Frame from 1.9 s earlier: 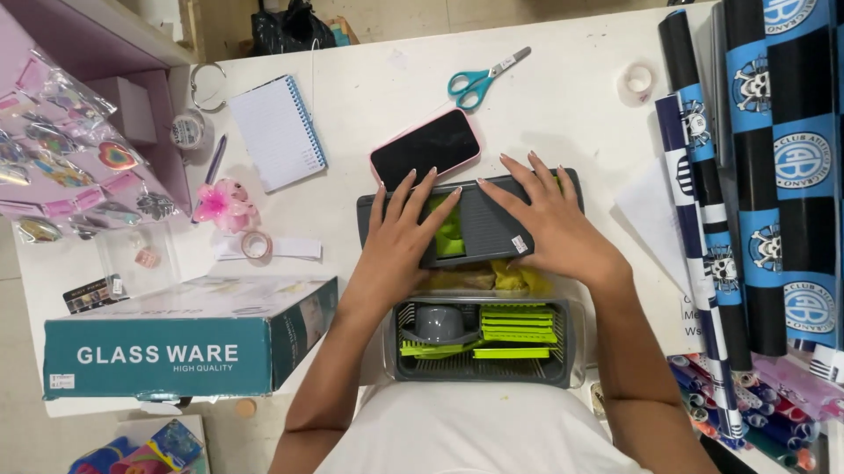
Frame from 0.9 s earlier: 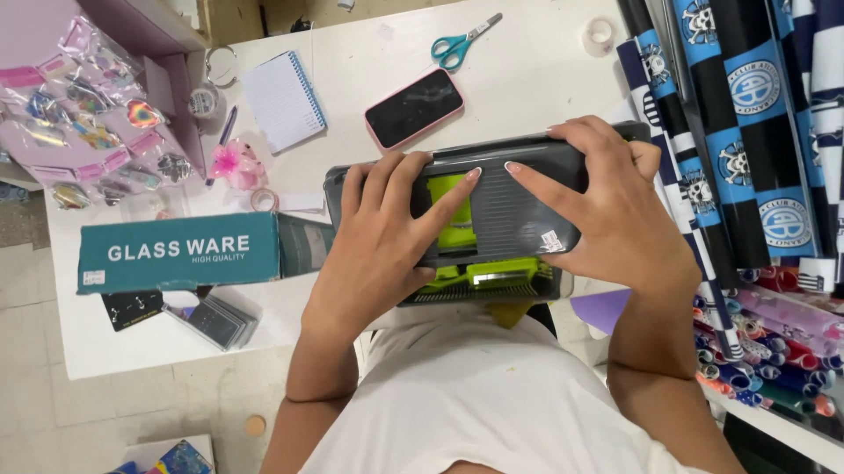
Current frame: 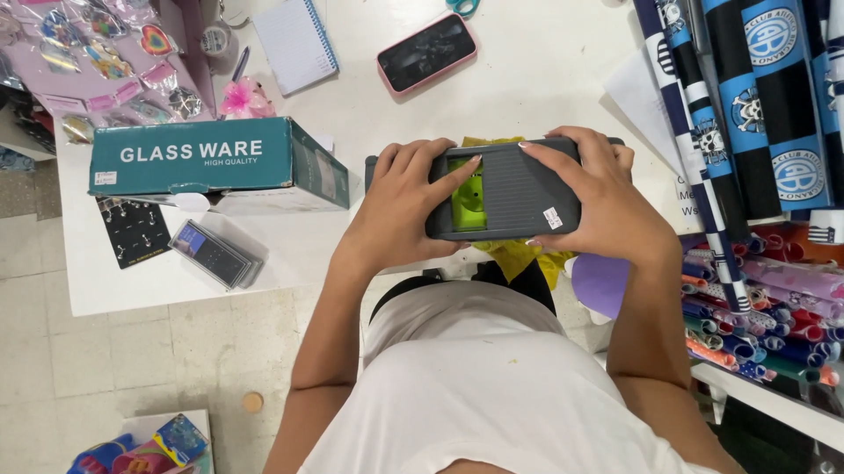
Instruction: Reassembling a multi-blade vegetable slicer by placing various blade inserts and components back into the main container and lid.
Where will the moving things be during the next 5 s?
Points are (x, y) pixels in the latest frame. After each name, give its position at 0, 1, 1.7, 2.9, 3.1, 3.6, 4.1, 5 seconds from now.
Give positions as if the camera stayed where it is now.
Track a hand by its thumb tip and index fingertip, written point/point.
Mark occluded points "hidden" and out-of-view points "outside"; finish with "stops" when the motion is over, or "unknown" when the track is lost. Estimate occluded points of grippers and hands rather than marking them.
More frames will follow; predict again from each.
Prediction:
gray slicer lid with green inserts: (494, 191) (496, 188) (506, 192) (495, 181) (492, 177) (481, 178) (486, 185) (484, 173)
left hand: (467, 239)/(479, 162) (449, 242)/(443, 159) (462, 245)/(455, 167) (443, 239)/(432, 153) (450, 238)/(427, 155) (428, 230)/(381, 145) (403, 240)/(353, 140) (438, 241)/(406, 140)
right hand: (536, 243)/(525, 148) (543, 249)/(542, 148) (547, 248)/(542, 152) (531, 231)/(572, 128) (531, 233)/(595, 118) (535, 230)/(568, 144) (538, 226)/(568, 150) (534, 229)/(585, 135)

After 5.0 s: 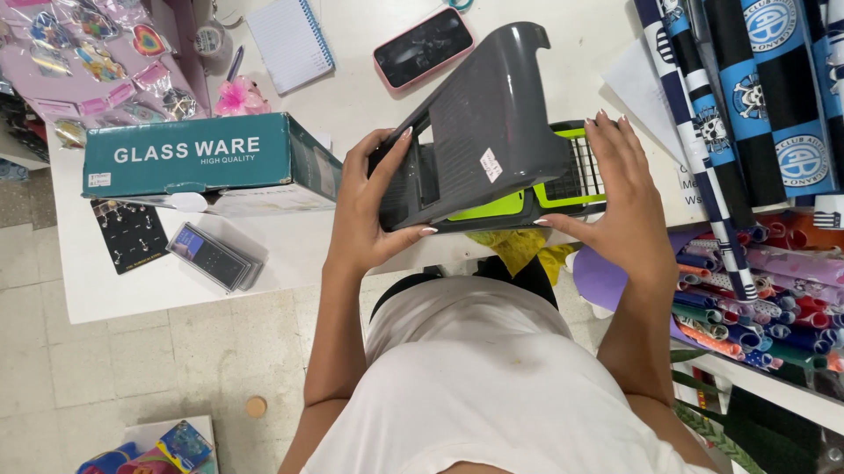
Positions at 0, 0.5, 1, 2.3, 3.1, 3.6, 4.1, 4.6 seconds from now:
gray slicer lid with green inserts: (485, 165) (501, 173) (499, 156) (477, 100) stops
gray food holder with green knob: hidden hidden hidden (449, 153) (446, 163) (456, 154) (464, 150) (451, 189)
green handled peeler: hidden hidden hidden (459, 199) (459, 199) (457, 200) (464, 198) (436, 173)
left hand: (442, 234)/(406, 132) (448, 236)/(443, 150) (456, 211)/(417, 120) (455, 167)/(451, 145) (441, 200)/(442, 191) (430, 216)/(438, 183) (437, 196)/(444, 186) (390, 173)/(373, 148)
right hand: (539, 221)/(588, 123) (542, 224)/(630, 106) (558, 205)/(628, 95) (580, 116)/(573, 91) (477, 174)/(466, 168) (494, 155)/(491, 153) (500, 166)/(496, 159) (482, 188)/(475, 192)

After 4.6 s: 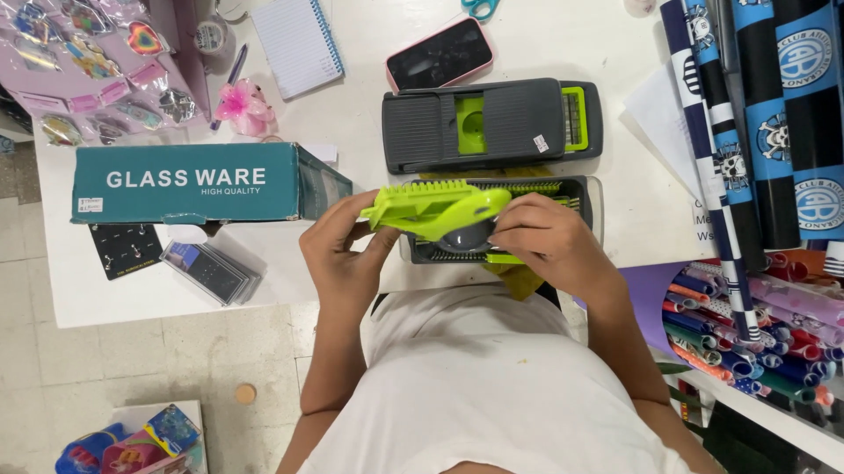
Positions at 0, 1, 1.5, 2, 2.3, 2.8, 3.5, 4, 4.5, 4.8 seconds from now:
gray food holder with green knob: (464, 234) (464, 231) (461, 218) (441, 209) (419, 202) (408, 196) (397, 191) (395, 187) (390, 191) (432, 214)
green handled peeler: (448, 213) (536, 202) (543, 194) (549, 192) (540, 188) (551, 192) (548, 200) (548, 200) (548, 200) (548, 193)
left hand: (402, 220)/(386, 196) (489, 220)/(480, 190) (471, 236)/(466, 180) (458, 221)/(416, 155) (416, 204)/(384, 160) (394, 197)/(385, 164) (379, 192)/(377, 160) (352, 182)/(372, 155) (352, 189)/(368, 157) (436, 236)/(427, 180)
right hand: (497, 236)/(489, 240) (500, 242)/(524, 171) (540, 234)/(550, 192) (538, 230)/(551, 167) (548, 216)/(527, 178) (522, 224)/(486, 195) (434, 225)/(432, 216) (429, 225)/(435, 228) (442, 229)/(439, 231) (488, 209)/(490, 203)

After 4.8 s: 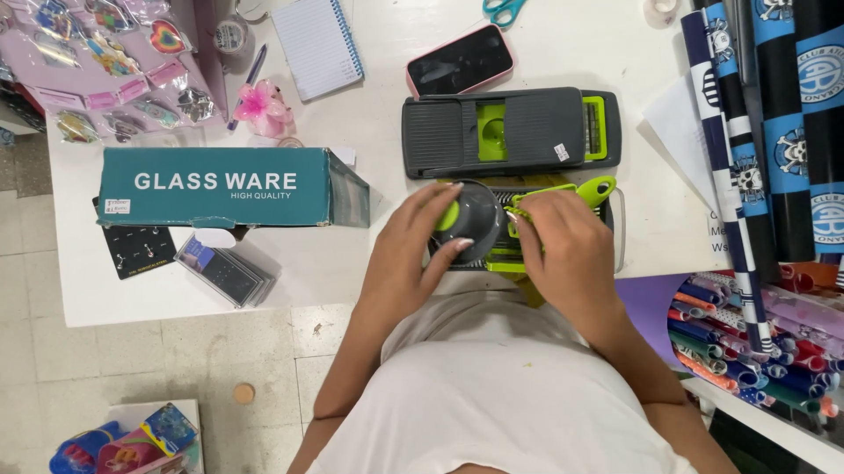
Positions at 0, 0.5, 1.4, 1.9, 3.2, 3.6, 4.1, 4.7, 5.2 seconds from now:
gray food holder with green knob: (464, 220) (489, 228) (477, 219) (488, 225) (490, 229) (491, 229) (489, 227) hidden hidden
green handled peeler: (574, 200) (589, 203) (591, 202) (581, 177) stops
green dicing grid and pusher insert: (508, 266) (508, 266) (534, 266) (558, 243) (559, 243) (568, 231) (567, 232) (596, 229) (607, 234)
left hand: (467, 242)/(460, 186) (481, 240)/(487, 197) (481, 245)/(494, 212) (485, 250)/(496, 205) (482, 249)/(490, 207) (479, 250)/(491, 204) (486, 250)/(492, 214) (515, 251)/(512, 215) (516, 239)/(511, 228)
right hand: (517, 216)/(520, 210) (538, 214)/(538, 208) (512, 266)/(522, 273) (535, 261)/(540, 260) (540, 262)/(547, 259) (555, 241)/(570, 245) (552, 230)/(564, 225) (595, 223)/(592, 220) (606, 234)/(608, 231)

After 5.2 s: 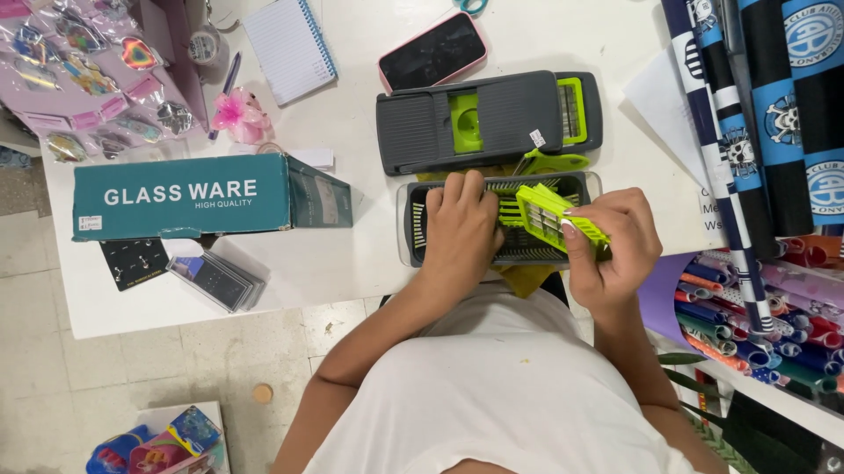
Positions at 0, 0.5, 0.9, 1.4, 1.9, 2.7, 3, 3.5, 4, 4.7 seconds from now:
green dicing grid and pusher insert: (557, 219) (562, 215) (554, 218) (569, 225) (602, 214) (590, 209) (631, 206) (610, 210) (616, 211) (573, 223)
stack of green blade inserts: (509, 209) (516, 211) (512, 212) (519, 215) (467, 197) (485, 204) (518, 221) (532, 210) (536, 213) (531, 202)
small green cleaning fork: hidden hidden hidden (623, 242) (693, 216) (666, 210) (731, 202) (700, 199) (709, 202) (652, 203)
left hand: (492, 229)/(483, 218) (494, 237)/(483, 197) (493, 241)/(486, 201) (511, 236)/(518, 197) (448, 216)/(441, 172) (469, 223)/(457, 180) (497, 240)/(496, 193) (514, 231)/(512, 188) (511, 225)/(515, 181) (509, 214)/(495, 181)
right hand: (568, 219)/(571, 215) (574, 212)/(576, 208) (564, 215)/(562, 210) (594, 232)/(600, 224) (674, 214)/(674, 212) (655, 198)/(652, 204) (709, 198)/(711, 198) (680, 198)/(677, 199) (689, 200)/(687, 205) (634, 205)/(632, 203)

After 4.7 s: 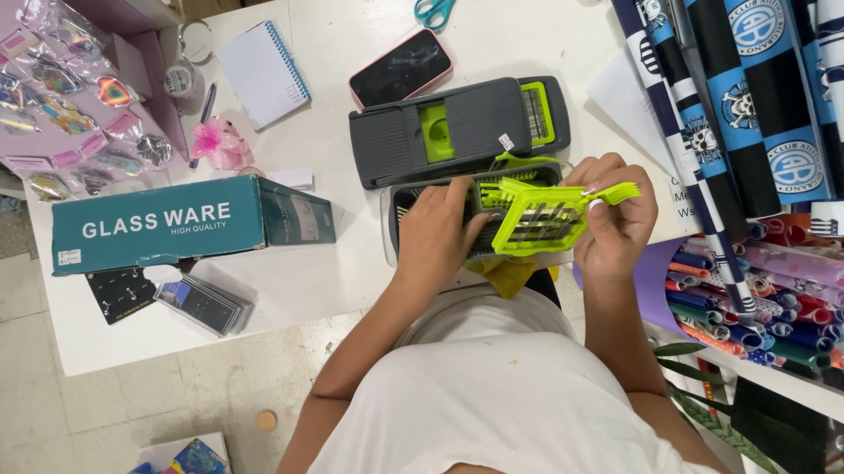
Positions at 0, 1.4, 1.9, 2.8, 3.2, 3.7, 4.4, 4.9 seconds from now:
gray food holder with green knob: hidden (450, 229) (448, 219) (453, 209) (453, 209) (450, 225) stops
green dicing grid and pusher insert: (543, 219) (510, 234) (501, 226) (502, 225) (505, 228) (509, 239) (504, 236) (496, 238)
left hand: (485, 216)/(468, 185) (454, 248)/(460, 202) (468, 248)/(467, 222) (480, 245)/(472, 232) (484, 245)/(476, 234) (462, 238)/(457, 204) (467, 235)/(474, 209) (450, 247)/(464, 209)
right hand: (598, 196)/(597, 195) (522, 243)/(516, 249) (513, 238)/(491, 234) (530, 216)/(509, 207) (526, 213)/(509, 205) (517, 244)/(505, 201) (514, 246)/(502, 225) (497, 244)/(487, 215)

